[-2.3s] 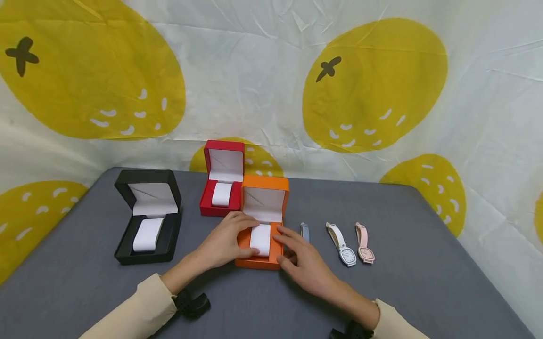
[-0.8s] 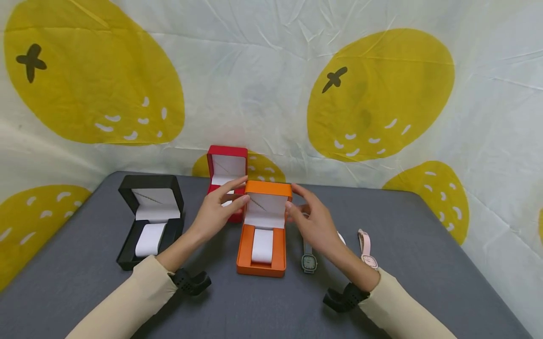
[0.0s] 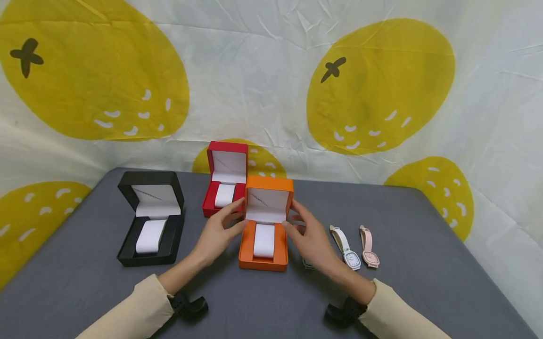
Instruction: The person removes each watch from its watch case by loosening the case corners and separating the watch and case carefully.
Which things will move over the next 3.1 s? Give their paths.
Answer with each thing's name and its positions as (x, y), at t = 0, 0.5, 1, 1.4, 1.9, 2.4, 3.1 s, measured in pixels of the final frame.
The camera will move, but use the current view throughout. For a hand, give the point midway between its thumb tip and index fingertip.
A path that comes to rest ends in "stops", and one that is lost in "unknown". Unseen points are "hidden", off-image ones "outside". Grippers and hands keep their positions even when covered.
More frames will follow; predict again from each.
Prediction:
orange watch box: (266, 224) (266, 224) (266, 224) (265, 224) (266, 225) (271, 213) (277, 199)
white watch cushion: (265, 240) (265, 240) (265, 240) (263, 239) (263, 240) (269, 229) (274, 214)
left hand: (251, 210) (253, 214) (251, 219) (247, 225) (249, 225) (255, 212) (262, 198)
right hand: (292, 209) (290, 214) (293, 222) (295, 227) (295, 227) (301, 215) (304, 201)

